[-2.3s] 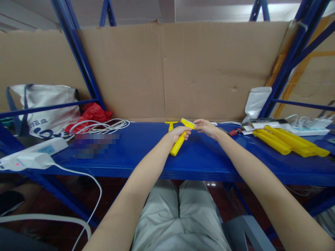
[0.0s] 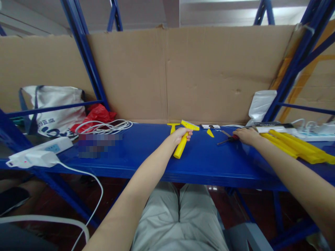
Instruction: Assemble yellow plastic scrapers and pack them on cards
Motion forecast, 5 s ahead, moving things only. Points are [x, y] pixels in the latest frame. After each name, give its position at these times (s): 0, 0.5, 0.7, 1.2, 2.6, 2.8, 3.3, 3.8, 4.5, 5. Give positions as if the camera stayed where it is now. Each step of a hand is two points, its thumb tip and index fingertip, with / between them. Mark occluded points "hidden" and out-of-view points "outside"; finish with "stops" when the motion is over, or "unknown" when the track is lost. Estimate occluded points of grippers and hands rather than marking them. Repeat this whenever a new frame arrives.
red and black screwdriver: [232, 139] [227, 128] [224, 123] [223, 122] [219, 121] [219, 121] [219, 122] [218, 121] [214, 124] [214, 125]
left hand: [194, 131]/[191, 129] [191, 130]/[190, 129] [190, 130]/[190, 128] [191, 130]/[190, 128] [190, 132]/[191, 131] [191, 133]/[192, 131] [192, 133]/[192, 132] [191, 133]/[192, 132] [189, 133]/[189, 132] [187, 133]/[189, 132]

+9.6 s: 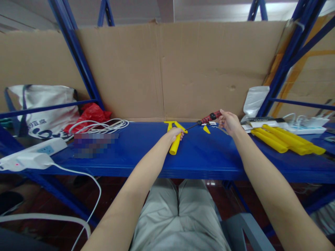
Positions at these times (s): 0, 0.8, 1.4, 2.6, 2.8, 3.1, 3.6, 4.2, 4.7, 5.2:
yellow long-handled plastic scraper: [177, 139] [177, 139] hidden [178, 139] [178, 138] [179, 138] [179, 139] [181, 137] [182, 132] [184, 136]
red and black screwdriver: [207, 119] [207, 119] [207, 120] [208, 121] [209, 120] [214, 121] [210, 125] [204, 134] stops
right hand: [218, 107]/[222, 114] [217, 108]/[220, 114] [217, 108]/[221, 115] [213, 110]/[218, 115] [216, 109]/[221, 114] [222, 108]/[227, 113] [217, 116]/[220, 119] [212, 130]/[212, 137] [221, 129]/[220, 127] [217, 128]/[215, 125]

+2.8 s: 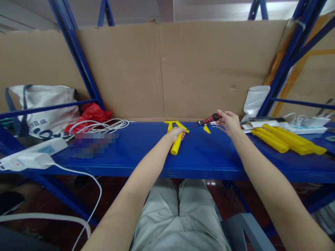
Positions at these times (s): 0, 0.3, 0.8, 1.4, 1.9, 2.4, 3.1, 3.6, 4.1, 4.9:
yellow long-handled plastic scraper: [178, 138] [179, 138] [180, 138] [181, 137] [182, 132] [185, 136] stops
red and black screwdriver: [209, 120] [214, 121] [210, 124] [204, 134] stops
left hand: [186, 131]/[187, 131] [186, 130]/[187, 130] [187, 130]/[187, 129] [187, 129]/[188, 128] [184, 134]/[193, 125] [188, 138]/[196, 131] stops
right hand: [216, 109]/[221, 114] [222, 108]/[228, 113] [217, 116]/[220, 119] [212, 130]/[213, 137] [221, 129]/[220, 127] [217, 128]/[215, 125] [212, 129]/[212, 126] stops

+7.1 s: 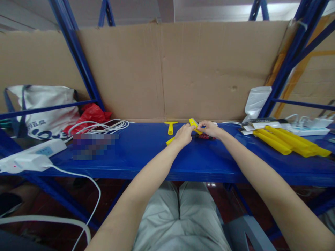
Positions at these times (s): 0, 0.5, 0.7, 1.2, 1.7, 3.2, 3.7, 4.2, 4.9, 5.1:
left hand: [188, 133]/[195, 129] [188, 133]/[195, 129] [188, 132]/[195, 129] [187, 131]/[193, 126] [187, 134]/[194, 123] [184, 131]/[193, 116] [184, 133]/[196, 119] stops
right hand: [196, 128]/[198, 130] [196, 127]/[198, 129] [196, 127]/[198, 129] [195, 126]/[196, 128] [198, 123]/[200, 127] [219, 127]/[216, 125] [219, 130]/[216, 127] [217, 129]/[215, 127] [221, 130]/[218, 131] [221, 131]/[219, 131]

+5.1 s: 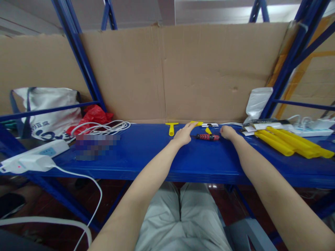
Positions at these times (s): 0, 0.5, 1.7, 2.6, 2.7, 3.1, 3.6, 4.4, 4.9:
yellow long-handled plastic scraper: [187, 131] [186, 133] [190, 138] [190, 138] [191, 138] [191, 137] [191, 137] [185, 135] [185, 135]
left hand: [186, 135]/[199, 121] [189, 133]/[192, 116] [197, 138]/[197, 123] [198, 137]/[198, 121] [198, 137]/[199, 121] [199, 136]/[199, 120] [198, 135]/[197, 120] [189, 132]/[181, 121] [188, 132]/[181, 121]
right hand: [222, 132]/[220, 132] [222, 133]/[219, 131] [201, 123]/[202, 121] [199, 121]/[200, 120] [199, 121]/[200, 120] [199, 120]/[201, 117] [198, 122]/[201, 116] [206, 140]/[210, 140] [205, 140]/[209, 138]

